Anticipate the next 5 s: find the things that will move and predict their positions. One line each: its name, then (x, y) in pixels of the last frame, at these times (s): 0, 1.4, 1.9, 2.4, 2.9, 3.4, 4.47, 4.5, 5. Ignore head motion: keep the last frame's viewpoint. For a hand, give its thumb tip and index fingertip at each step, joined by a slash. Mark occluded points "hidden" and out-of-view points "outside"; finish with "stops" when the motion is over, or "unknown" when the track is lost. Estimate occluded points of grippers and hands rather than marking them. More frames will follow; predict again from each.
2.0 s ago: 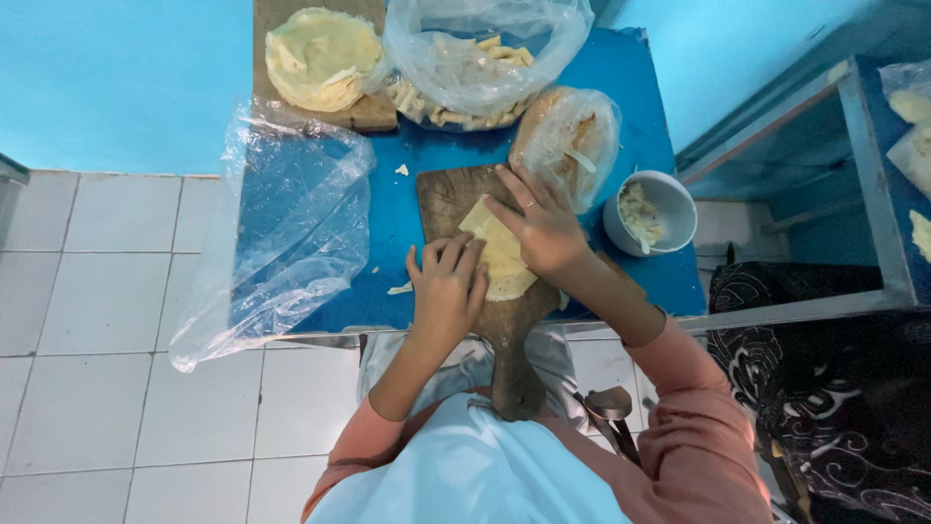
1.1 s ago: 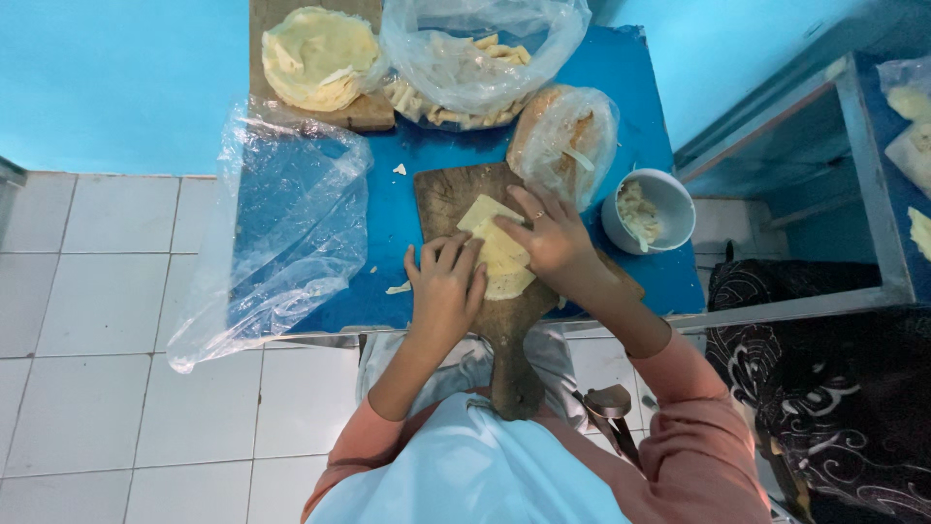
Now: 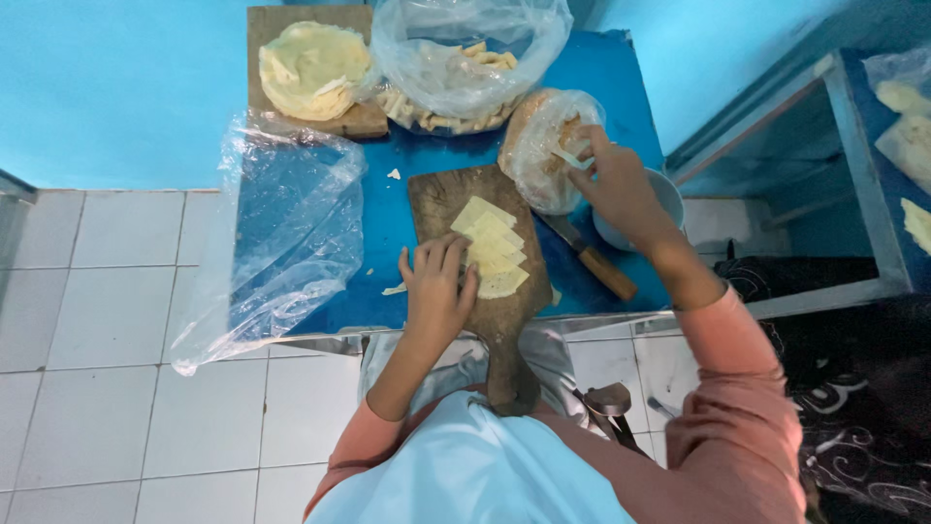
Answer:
white plastic spoon: (572, 159) (603, 161) (521, 263) stops
left hand: (473, 268)/(466, 241) (468, 294)/(452, 270) (465, 286)/(456, 272) (460, 283)/(451, 276) (464, 292)/(483, 269) (466, 295)/(481, 277) (461, 293)/(472, 271) (461, 293)/(472, 269) (460, 287)/(464, 266)
right hand: (569, 174)/(580, 135) (647, 157)/(672, 121) (558, 257)/(573, 228) (550, 268)/(567, 247) (550, 266)/(565, 242) (551, 268)/(569, 243) (556, 270)/(574, 249) (556, 269)/(575, 247) (555, 275)/(566, 260)

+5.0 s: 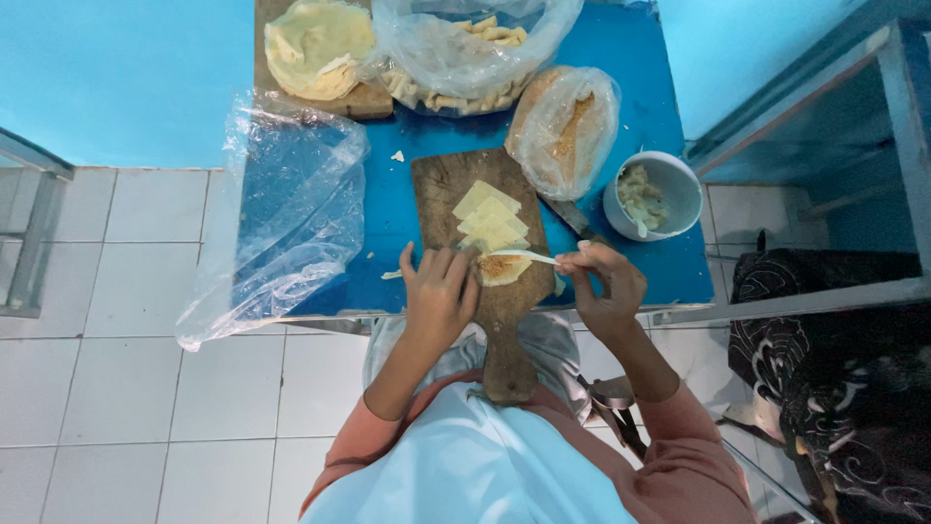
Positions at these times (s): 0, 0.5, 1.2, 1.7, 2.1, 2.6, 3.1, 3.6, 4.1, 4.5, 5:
white plastic spoon: (531, 256) (536, 253) (576, 145) stops
left hand: (471, 272)/(475, 250) (480, 281)/(496, 261) (474, 271)/(474, 244) (490, 275)/(491, 247) (487, 277)/(493, 259) (489, 280)/(492, 269) (490, 283)/(495, 269) (488, 285)/(493, 273) (487, 276)/(489, 269) (487, 288)/(489, 277) (487, 282)/(493, 267)
right hand: (568, 262)/(580, 247) (572, 254)/(595, 231) (592, 190)/(611, 153) (523, 271)/(530, 227) (525, 263)/(537, 223) (505, 279)/(522, 249) (514, 295)/(514, 251) (508, 293)/(506, 259) (509, 275)/(502, 236) (502, 288)/(500, 269) (504, 276)/(498, 228)

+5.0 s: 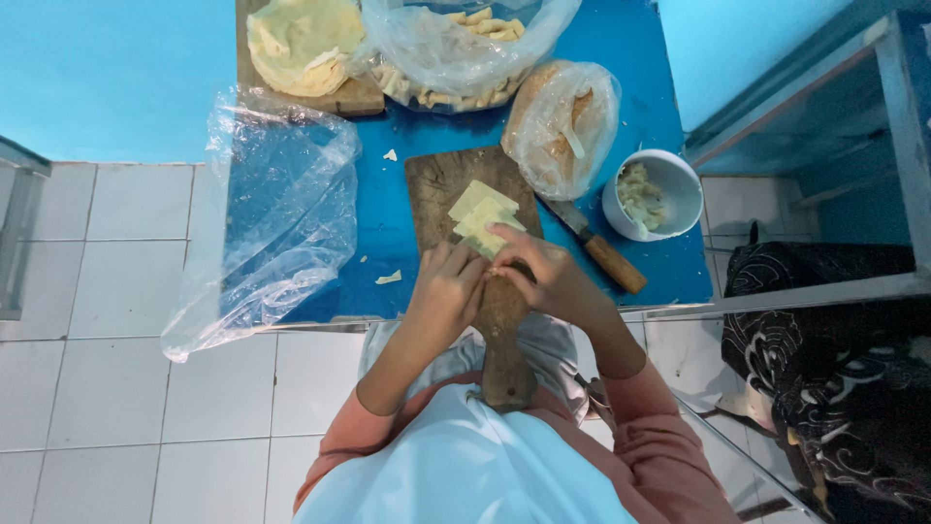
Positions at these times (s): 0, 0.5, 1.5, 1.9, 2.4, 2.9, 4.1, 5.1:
white plastic spoon: (573, 141) (573, 141) (573, 141) (573, 141) (573, 141) hidden (623, 127) (526, 231)
pale yellow pastry wrapper piece: (489, 266) (490, 261) (483, 240) (503, 234) (525, 209) hidden hidden hidden
left hand: (482, 279)/(489, 264) (483, 265)/(481, 262) (473, 238)/(473, 220) (498, 249)/(478, 209) (472, 238)/(447, 199) (469, 240)/(452, 220) (468, 247)/(458, 237) (466, 244)/(463, 235)
right hand: (500, 273)/(493, 225) (501, 264)/(496, 243) (495, 252)/(485, 221) (514, 238)/(534, 183) (544, 220)/(527, 151) (566, 129)/(580, 86) (673, 120)/(710, 96) (565, 231)/(585, 212)

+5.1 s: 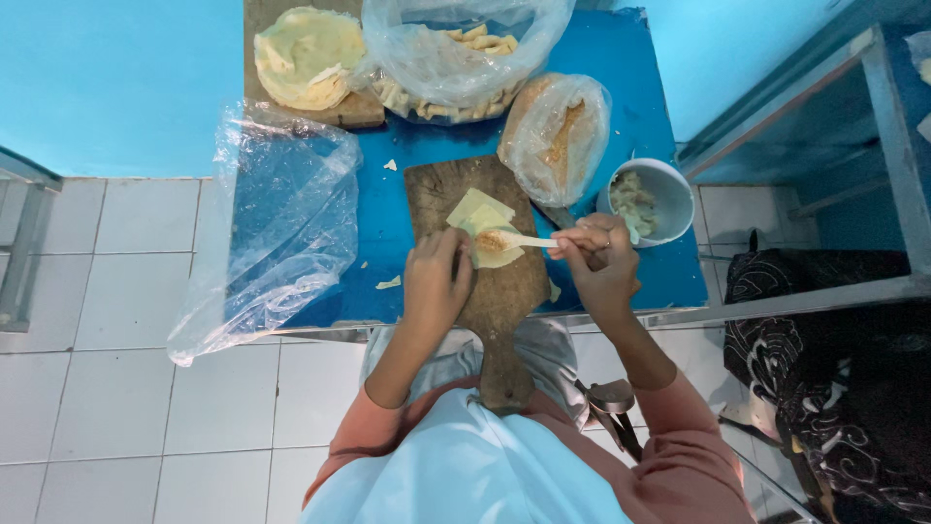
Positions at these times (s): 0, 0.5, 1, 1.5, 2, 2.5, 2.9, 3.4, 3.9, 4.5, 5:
white plastic spoon: (525, 240) (524, 243) (523, 244) (525, 244) (587, 187) (573, 154) stops
left hand: (466, 253)/(463, 244) (468, 266)/(487, 243) (466, 272)/(491, 244) (468, 273)/(489, 245) (471, 260)/(475, 242) (470, 256)/(470, 242) (469, 258)/(470, 241) (479, 257)/(482, 239) (485, 262)/(485, 247) (487, 263)/(491, 242) (490, 275)/(490, 254)
right hand: (564, 240)/(583, 221) (562, 244)/(584, 227) (561, 247)/(581, 234) (564, 245)/(583, 234) (635, 191)/(665, 181) (540, 229)/(566, 175) (489, 265)/(511, 199) (518, 262)/(542, 220) (503, 259)/(529, 215) (501, 264)/(507, 234) (508, 262)/(508, 245)

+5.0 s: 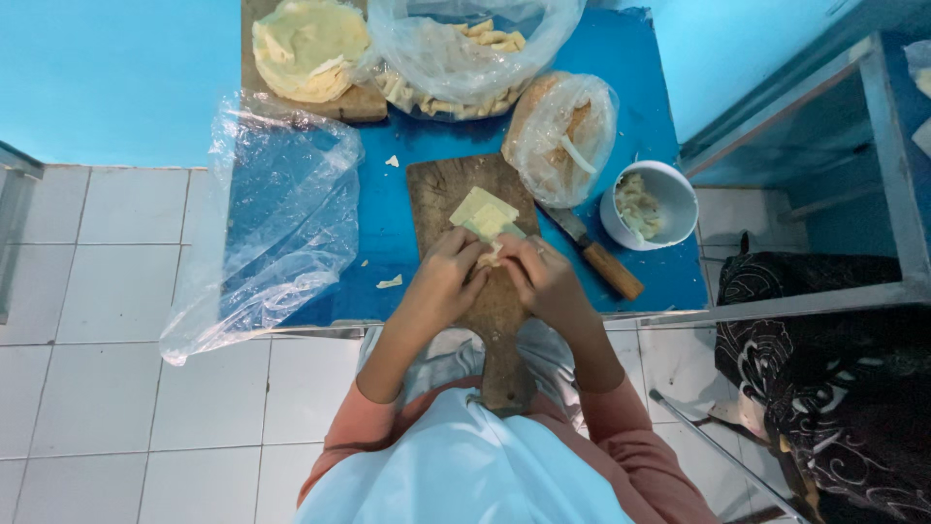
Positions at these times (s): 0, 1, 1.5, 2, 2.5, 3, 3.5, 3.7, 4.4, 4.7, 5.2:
white plastic spoon: (575, 153) (575, 153) (575, 153) (575, 153) (575, 153) (575, 153) (575, 153) (575, 153) (575, 153) (575, 149) (582, 129)
pale yellow pastry wrapper piece: (490, 253) (492, 249) (487, 252) (487, 244) (484, 234) (484, 220) (500, 233) (516, 231) hidden hidden hidden
left hand: (487, 273)/(487, 252) (481, 246)/(479, 241) (479, 266)/(483, 249) (474, 249)/(477, 243) (474, 243)/(474, 235) (467, 224)/(465, 203) (502, 245)/(484, 197) (486, 240)/(466, 193) (464, 226)/(452, 198) (462, 225)/(453, 202) (461, 229)/(446, 212)
right hand: (505, 260)/(505, 244) (504, 252)/(497, 220) (497, 259)/(489, 228) (501, 242)/(482, 206) (494, 236)/(484, 204) (498, 225)/(495, 191) (512, 245)/(526, 181) (522, 244)/(512, 175) (586, 132)/(601, 91) (576, 163)/(586, 120) (592, 129)/(596, 95)

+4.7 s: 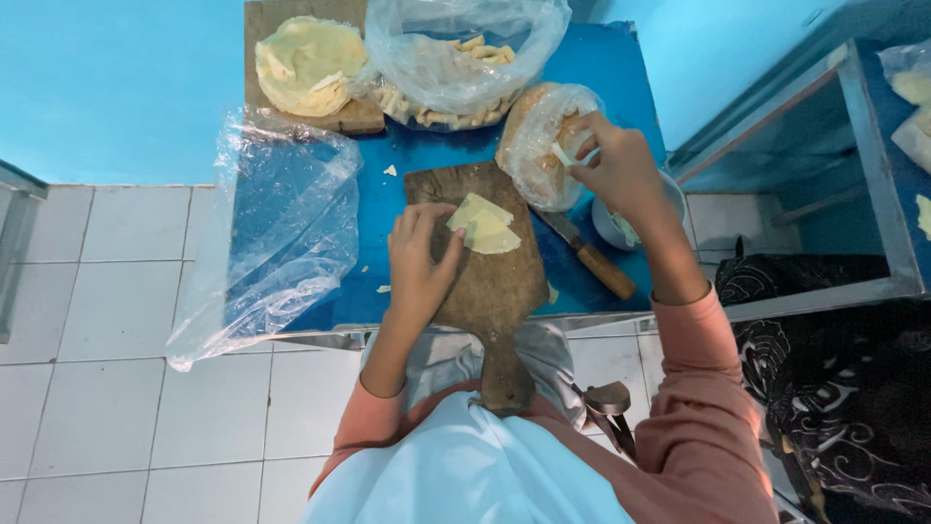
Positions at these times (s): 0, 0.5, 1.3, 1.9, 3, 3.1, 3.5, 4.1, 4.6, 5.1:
white plastic spoon: (567, 157) (573, 138) (602, 164) (517, 233) (515, 234) (515, 234) (514, 234) (518, 236) (581, 194) (566, 157)
left hand: (460, 234)/(451, 212) (459, 238)/(444, 222) (471, 237)/(459, 218) (461, 237)/(455, 223) (465, 257)/(481, 235) (466, 256)/(478, 237) (464, 251)/(472, 233) (466, 261)/(480, 239) (467, 248)/(466, 231) (475, 246)/(473, 229)
right hand: (570, 171)/(578, 130) (584, 138)/(587, 106) (643, 161)/(668, 137) (553, 231)/(566, 213) (551, 240)/(567, 226) (551, 241)/(567, 226) (549, 241)/(563, 231) (553, 238)/(567, 230) (618, 207)/(637, 201) (537, 227)/(558, 191)

